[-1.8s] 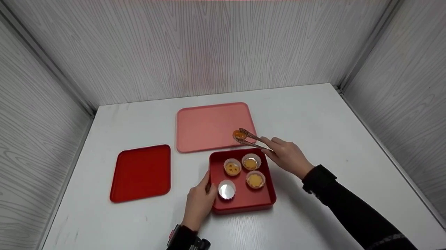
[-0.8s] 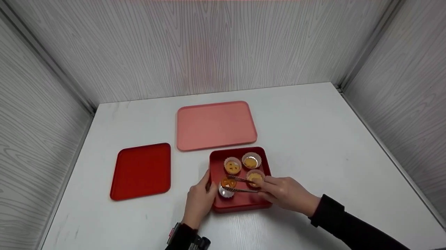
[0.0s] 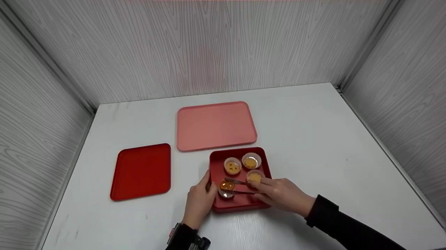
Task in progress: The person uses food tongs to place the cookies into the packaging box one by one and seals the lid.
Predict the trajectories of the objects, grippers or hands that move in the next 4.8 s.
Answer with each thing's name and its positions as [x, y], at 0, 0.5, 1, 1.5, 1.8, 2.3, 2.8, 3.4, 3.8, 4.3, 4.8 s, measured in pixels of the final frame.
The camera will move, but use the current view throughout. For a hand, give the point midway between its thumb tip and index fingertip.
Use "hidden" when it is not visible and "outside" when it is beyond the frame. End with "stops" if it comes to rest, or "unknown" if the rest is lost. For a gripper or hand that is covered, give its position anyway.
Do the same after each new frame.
metal food tongs: [244, 187] [244, 188] [247, 183] [267, 160] [276, 149] [279, 144] [275, 148] [274, 151] [274, 152] [275, 153] [277, 155]
right hand: [249, 188] [249, 187] [253, 184] [272, 163] [280, 153] [282, 145] [277, 146] [272, 149] [271, 149] [272, 148] [282, 147]

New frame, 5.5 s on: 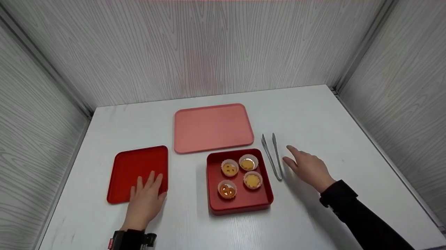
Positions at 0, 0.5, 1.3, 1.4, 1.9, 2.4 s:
red square box lid: [139, 174] [138, 174] [130, 167] [126, 167] [134, 159] [178, 154]
left hand: [162, 181] [154, 195] [137, 177] [133, 168] [146, 151] [193, 151]
right hand: [283, 151] [282, 153] [277, 150] [277, 149] [269, 144] [237, 153]

